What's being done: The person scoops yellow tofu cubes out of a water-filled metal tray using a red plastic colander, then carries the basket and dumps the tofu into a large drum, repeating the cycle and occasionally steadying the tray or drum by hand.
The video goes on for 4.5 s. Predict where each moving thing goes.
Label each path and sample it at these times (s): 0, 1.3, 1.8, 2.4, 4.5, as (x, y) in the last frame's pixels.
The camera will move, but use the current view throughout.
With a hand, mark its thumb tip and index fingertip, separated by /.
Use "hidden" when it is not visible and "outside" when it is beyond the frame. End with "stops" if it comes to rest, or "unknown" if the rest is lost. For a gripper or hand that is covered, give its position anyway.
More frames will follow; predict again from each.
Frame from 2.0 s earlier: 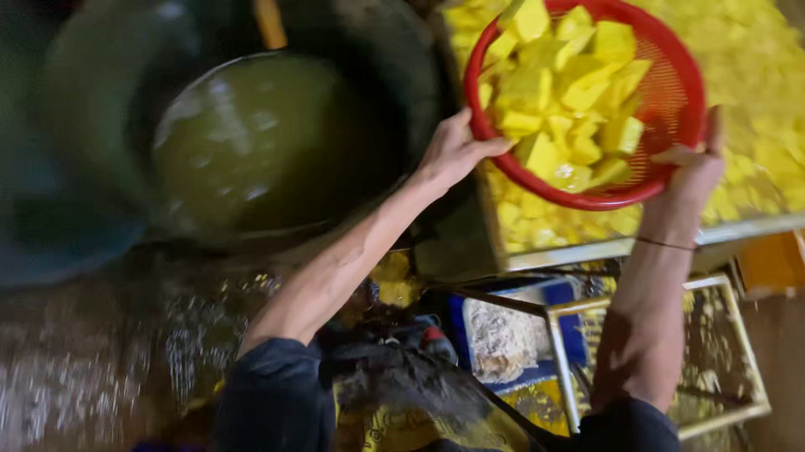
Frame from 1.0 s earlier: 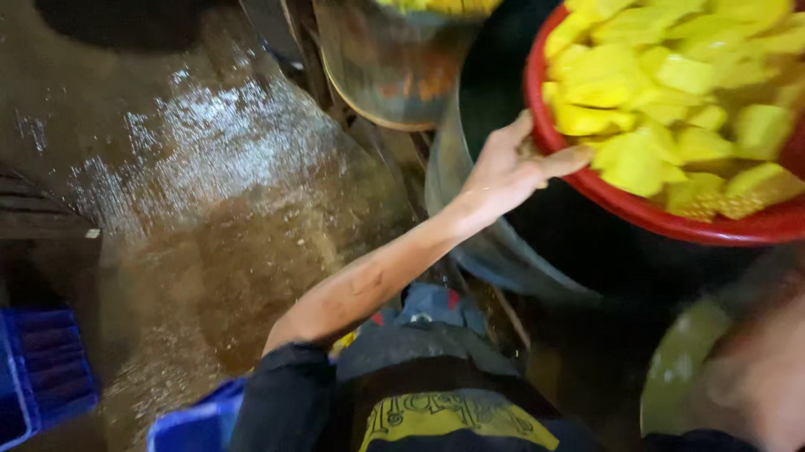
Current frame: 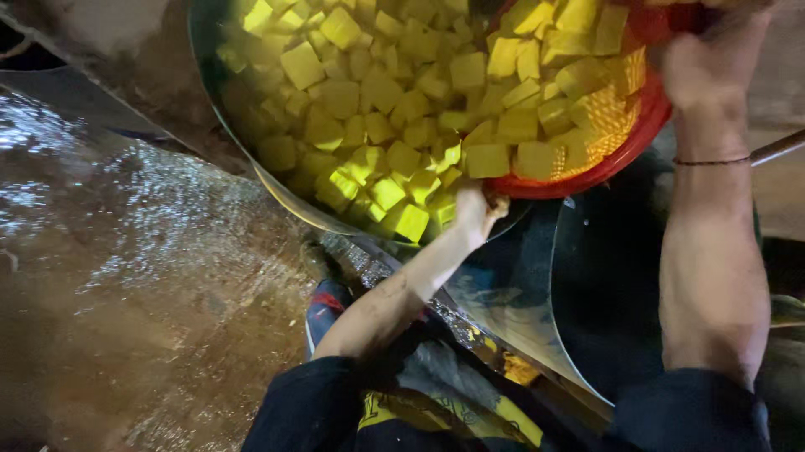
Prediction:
red plastic colander: (579, 88) (605, 283) (603, 288) (602, 285) (774, 442)
left hand: (482, 153)/(503, 162) (388, 199)/(388, 169) (392, 189)/(388, 157) (406, 142)/(399, 107) (776, 415)/(799, 407)
right hand: (682, 47)/(664, 10) (615, 348)/(643, 342) (611, 357)/(641, 348) (608, 352)/(634, 348) outside

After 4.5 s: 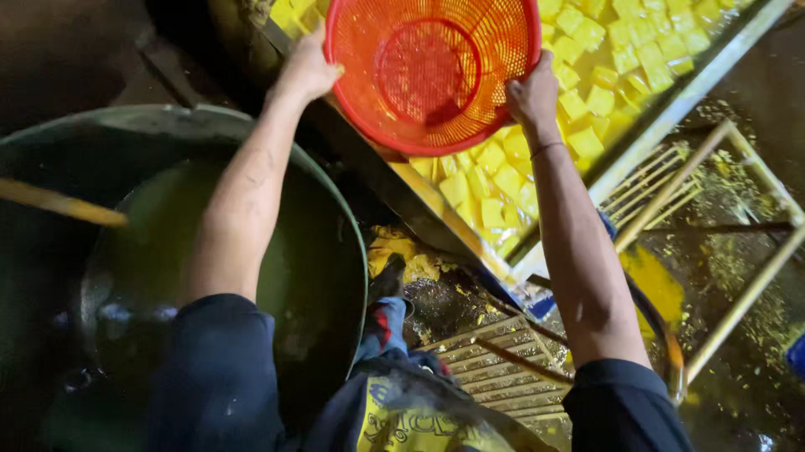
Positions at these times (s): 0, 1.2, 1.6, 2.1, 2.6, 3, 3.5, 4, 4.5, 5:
red plastic colander: (433, 53) outside outside (598, 56) (552, 82) (533, 78) (499, 68) (490, 68) (525, 60) (542, 58)
batch of yellow tofu cubes: hidden hidden hidden hidden hidden hidden (472, 85) (471, 68) (512, 55) (511, 62)
left hand: (358, 55)/outside (326, 222)/(242, 205) (332, 228)/(262, 208) (348, 226)/(291, 194) (352, 231)/(293, 198) (333, 235)/(274, 207) (317, 239)/(258, 211) (359, 204)/(326, 175) (492, 93)/(472, 98) (491, 156)/(465, 144)
right hand: (517, 67)/(538, 37) outside (608, 37)/outside (549, 82)/(616, 22) (561, 73)/(566, 78) (562, 31)/(576, 20) (542, 43)/(552, 13) (551, 58)/(561, 27) (584, 55)/(584, 27) (652, 48)/outside

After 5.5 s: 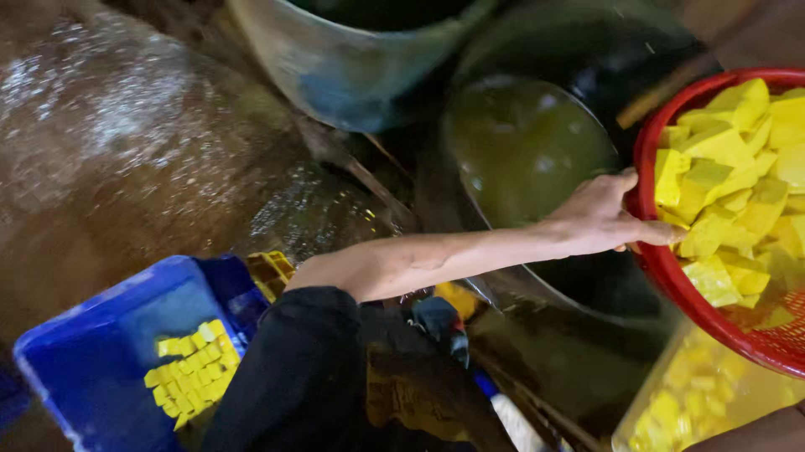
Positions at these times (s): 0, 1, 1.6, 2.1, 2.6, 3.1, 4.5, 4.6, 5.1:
red plastic colander: (761, 220) outside outside outside outside (392, 6) hidden hidden (367, 140)
batch of yellow tofu cubes: (736, 188) outside outside outside hidden hidden hidden hidden hidden
left hand: (676, 241)/(658, 186) outside outside outside outside outside outside outside outside
right hand: (774, 340)/(798, 320) outside outside outside outside (380, 61)/(415, 40) unknown

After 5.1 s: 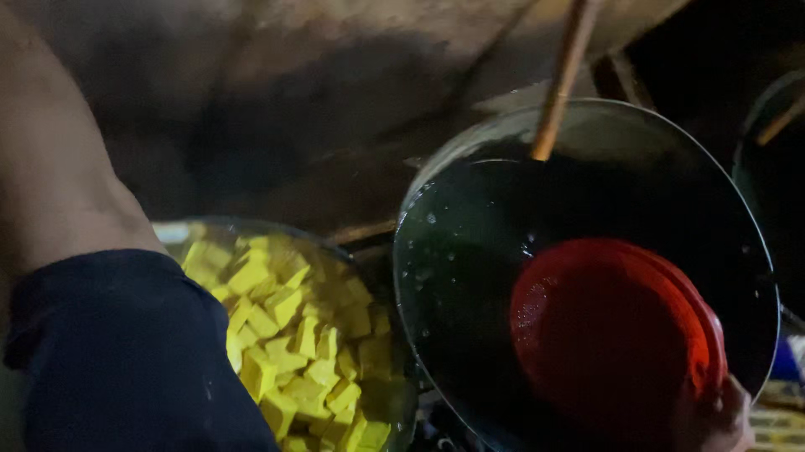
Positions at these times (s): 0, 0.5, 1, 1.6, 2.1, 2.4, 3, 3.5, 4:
red plastic colander: (616, 345) (684, 287) outside outside outside outside outside outside outside
left hand: (148, 62)/(84, 30) (574, 183)/(581, 113) outside outside outside outside outside outside outside
right hand: (690, 384)/(717, 382) (732, 405)/(777, 395) outside outside outside outside outside outside outside

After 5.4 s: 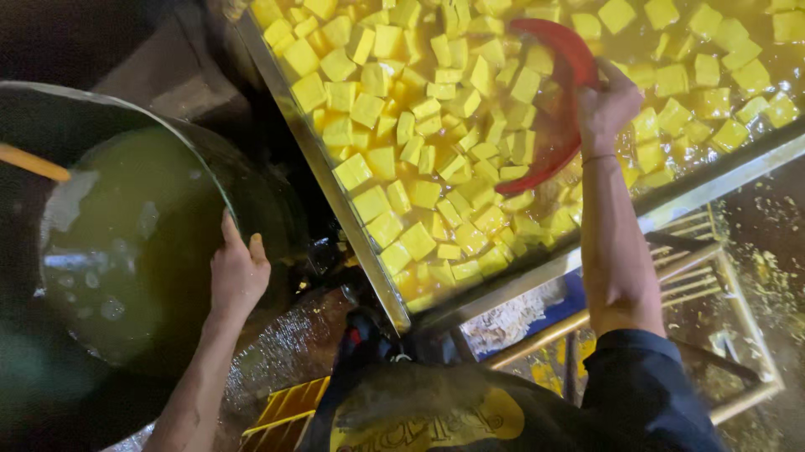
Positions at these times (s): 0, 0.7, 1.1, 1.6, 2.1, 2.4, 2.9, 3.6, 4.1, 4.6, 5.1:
red plastic colander: (543, 107) (523, 96) (535, 101) (557, 100) (283, 156) outside outside outside outside outside outside
batch of yellow tofu cubes: (497, 119) (491, 91) (524, 90) (535, 94) (250, 145) outside outside outside outside hidden hidden
left hand: (258, 240)/(226, 210) (306, 214)/(274, 185) (485, 124)/(450, 102) (490, 152)/(478, 140) (219, 281)/(221, 232) outside outside outside outside outside outside
right hand: (581, 76)/(597, 56) (579, 103)/(601, 72) (596, 116)/(618, 87) (639, 131)/(662, 74) (462, 163)/(468, 80) (82, 198)/(5, 157) outside outside outside outside outside

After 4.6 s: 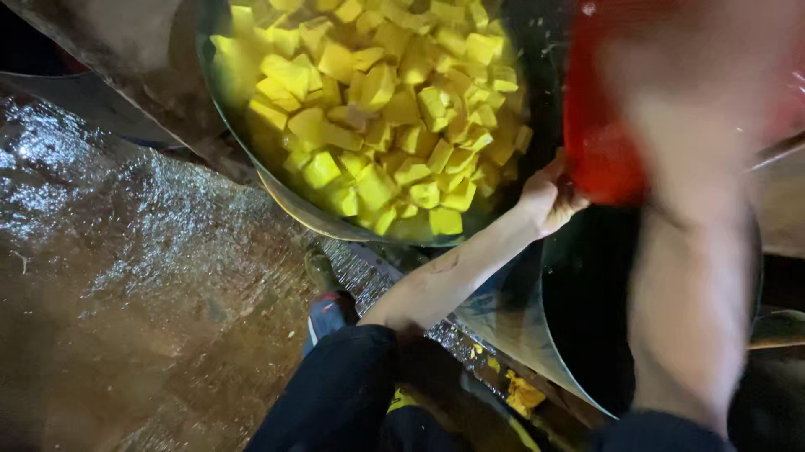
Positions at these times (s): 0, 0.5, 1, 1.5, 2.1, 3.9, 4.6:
red plastic colander: (623, 94) (620, 294) (610, 308) (607, 296) (629, 295) outside outside
left hand: (570, 133)/(605, 139) (418, 232)/(362, 210) (428, 174)/(328, 134) (389, 242)/(304, 202) (411, 224)/(319, 184) unknown
right hand: (634, 90)/(667, 53) (637, 365)/(680, 363) (631, 372)/(661, 372) (617, 368)/(652, 365) (627, 371)/(664, 373) outside outside

